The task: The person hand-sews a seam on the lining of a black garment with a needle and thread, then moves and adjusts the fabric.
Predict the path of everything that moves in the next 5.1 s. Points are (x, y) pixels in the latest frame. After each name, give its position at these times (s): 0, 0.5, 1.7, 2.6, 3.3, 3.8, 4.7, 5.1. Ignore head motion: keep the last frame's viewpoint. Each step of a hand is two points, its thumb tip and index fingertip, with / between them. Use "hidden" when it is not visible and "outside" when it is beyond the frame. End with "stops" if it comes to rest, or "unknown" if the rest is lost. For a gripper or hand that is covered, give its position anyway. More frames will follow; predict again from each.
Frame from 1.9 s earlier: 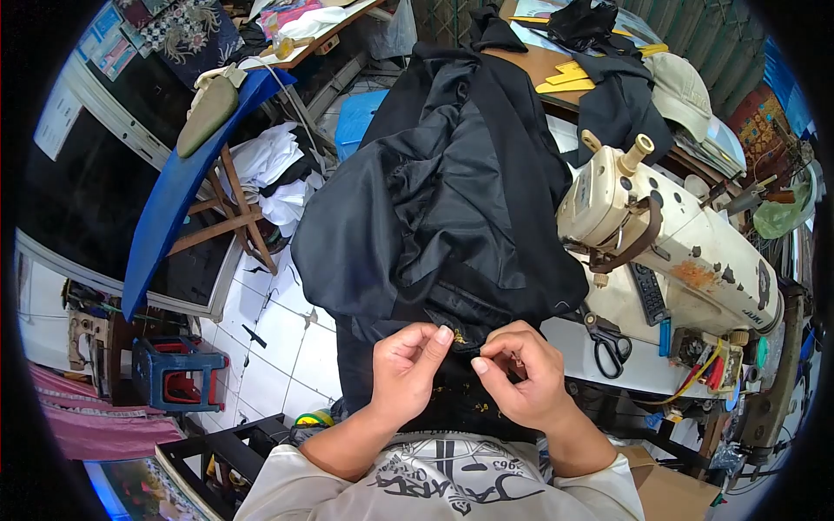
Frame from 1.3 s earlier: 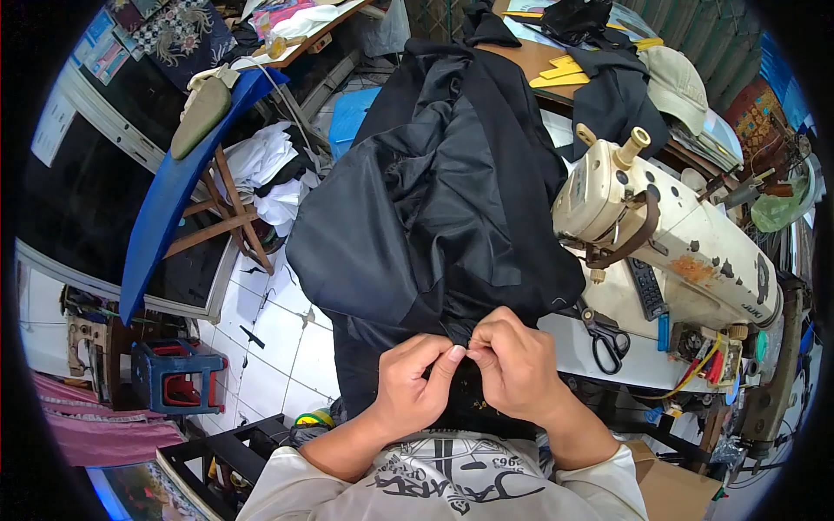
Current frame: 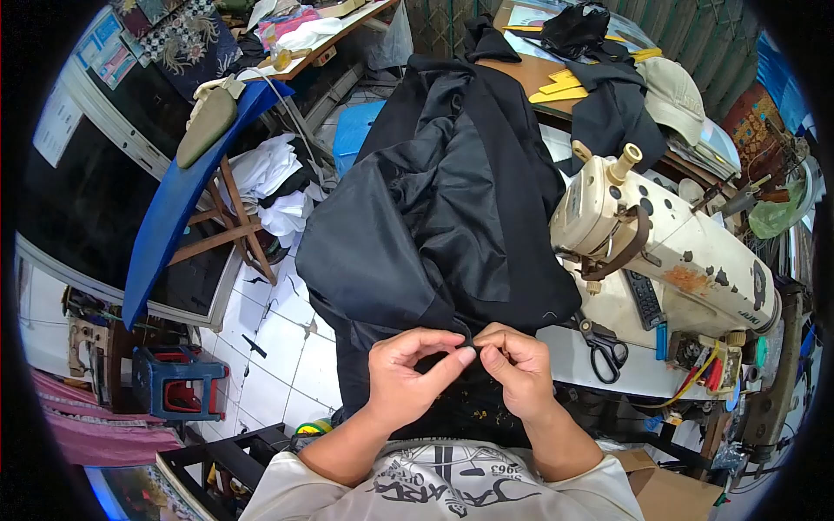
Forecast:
sewing needle: hidden hidden (525, 316) (522, 317) hidden hidden (457, 343) (456, 344)
left hand: (463, 358)/(460, 336) (451, 358)/(456, 338) (418, 385)/(396, 373) (474, 344)/(471, 339) (455, 358)/(459, 359) (416, 338)/(428, 344) (422, 341)/(438, 341) (424, 344)/(443, 343)
right hand: (482, 347)/(468, 350) (486, 343)/(470, 345) (498, 325)/(488, 330) (492, 334)/(483, 343) (468, 375)/(476, 367) (490, 368)/(481, 353) (478, 359)/(469, 343) (472, 356)/(468, 342)

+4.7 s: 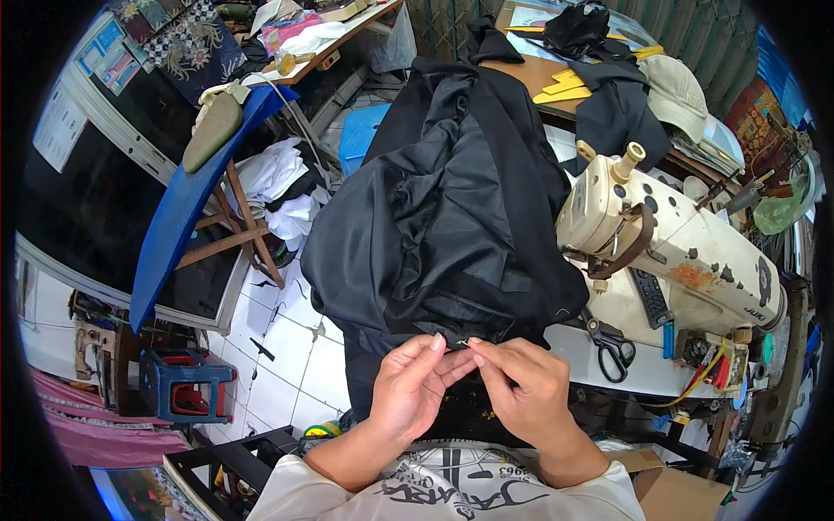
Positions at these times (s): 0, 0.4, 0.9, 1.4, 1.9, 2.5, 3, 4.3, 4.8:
sewing needle: (465, 343) (465, 344) (466, 345) (467, 347) (465, 346) (465, 347) (463, 347) (460, 388) (464, 351)
right hand: (486, 359)/(478, 342) (480, 355)/(476, 342) (481, 364)/(477, 346) (481, 358)/(476, 344) (479, 359)/(473, 344) (479, 359)/(474, 344) (474, 358)/(472, 345) (468, 390)/(470, 386) (478, 362)/(477, 349)

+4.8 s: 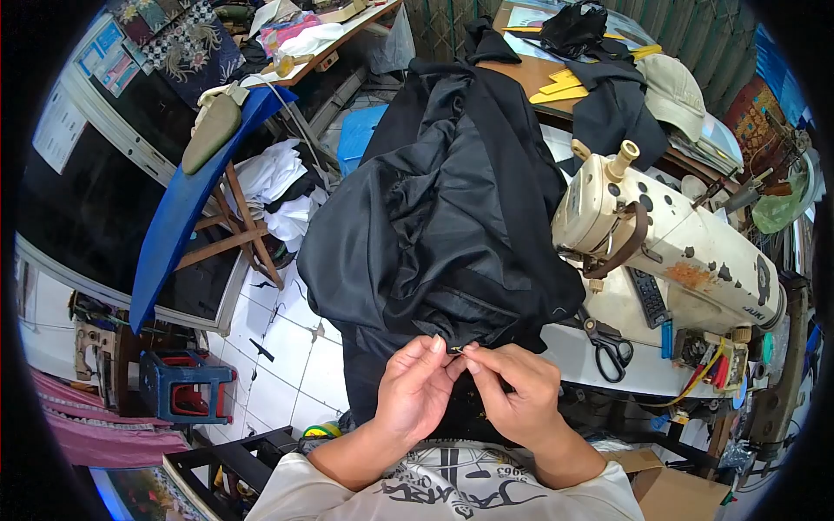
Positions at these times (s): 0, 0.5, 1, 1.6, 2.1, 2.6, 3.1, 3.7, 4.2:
black lined jacket: (442, 229) (441, 230) (442, 230) (441, 231) (440, 239) (440, 229) (440, 232) (426, 235) (420, 242)
left hand: (429, 344)/(443, 345) (431, 345)/(443, 346) (435, 348)/(448, 352) (436, 347)/(452, 351) (443, 353)/(453, 359) (440, 339)/(453, 345) (470, 358)/(468, 355) (425, 351)/(425, 341) (427, 329)/(426, 322)
right hand: (474, 362)/(472, 349) (473, 361)/(471, 347) (474, 362)/(473, 353) (471, 360)/(477, 357) (469, 374)/(484, 365) (487, 371)/(504, 368) (473, 359)/(489, 351) (488, 316)/(492, 311) (481, 340)/(476, 330)

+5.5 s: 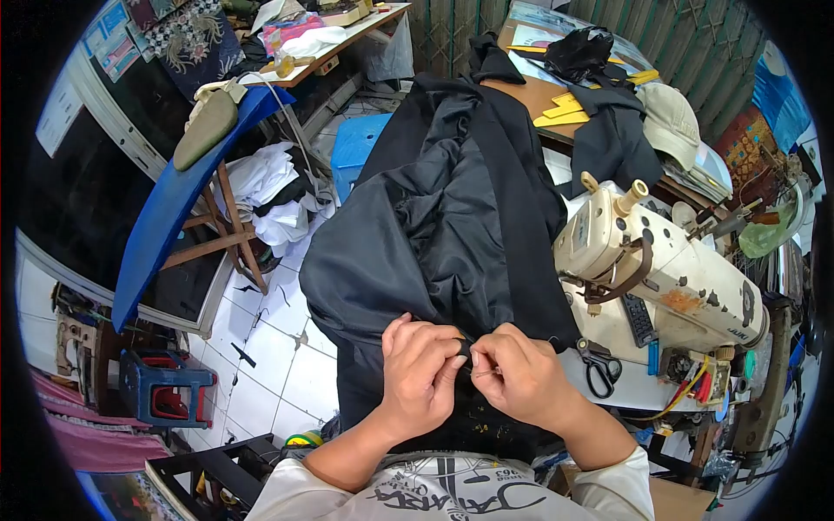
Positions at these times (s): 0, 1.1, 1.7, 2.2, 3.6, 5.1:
sewing needle: hidden (462, 351) (461, 353) (463, 353) (462, 422) (470, 356)
left hand: (460, 354)/(456, 348) (454, 354)/(456, 350) (454, 356)/(456, 352) (456, 356)/(456, 352) (451, 340)/(449, 340) (461, 358)/(463, 354)
right hand: (477, 362)/(482, 353) (479, 360)/(471, 348) (480, 359)/(471, 347) (479, 359)/(472, 347) (471, 416)/(478, 411) (482, 362)/(479, 351)

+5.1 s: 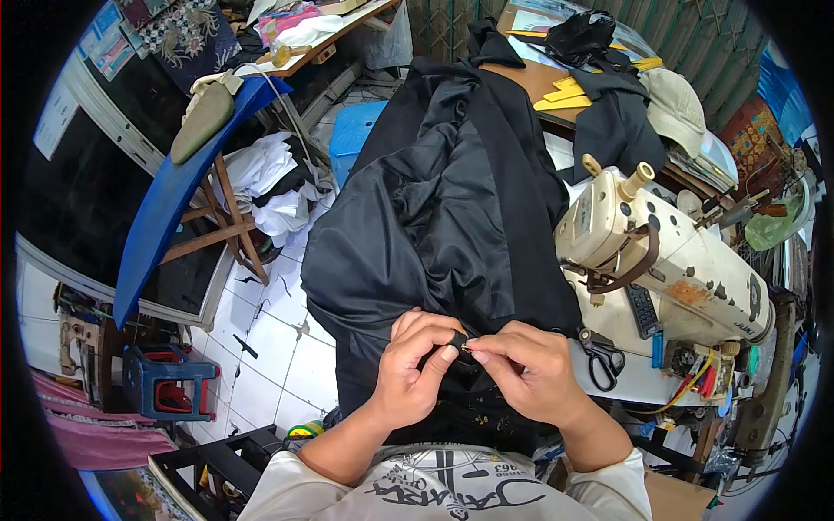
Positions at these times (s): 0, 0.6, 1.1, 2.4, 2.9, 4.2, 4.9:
sewing needle: (467, 348) (463, 353) (468, 351) (467, 352) (467, 353) (464, 358) (470, 364)
right hand: (479, 353)/(475, 343) (472, 355)/(473, 347) (479, 358)/(474, 345) (481, 360)/(474, 345) (485, 362)/(474, 346) (473, 361)/(473, 352) (470, 371)/(484, 359)

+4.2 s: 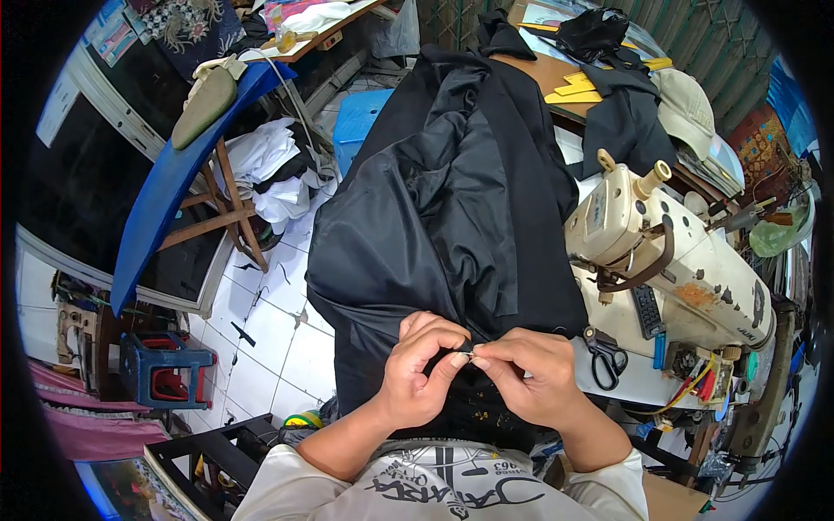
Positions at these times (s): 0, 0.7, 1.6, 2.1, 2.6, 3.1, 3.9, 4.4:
left hand: (469, 357)/(463, 352) (469, 356)/(462, 350) (458, 347)/(456, 344) (457, 344)/(454, 339) (464, 354)/(454, 348) (464, 355)/(456, 349) (465, 353)/(455, 347) (466, 348)/(457, 344)

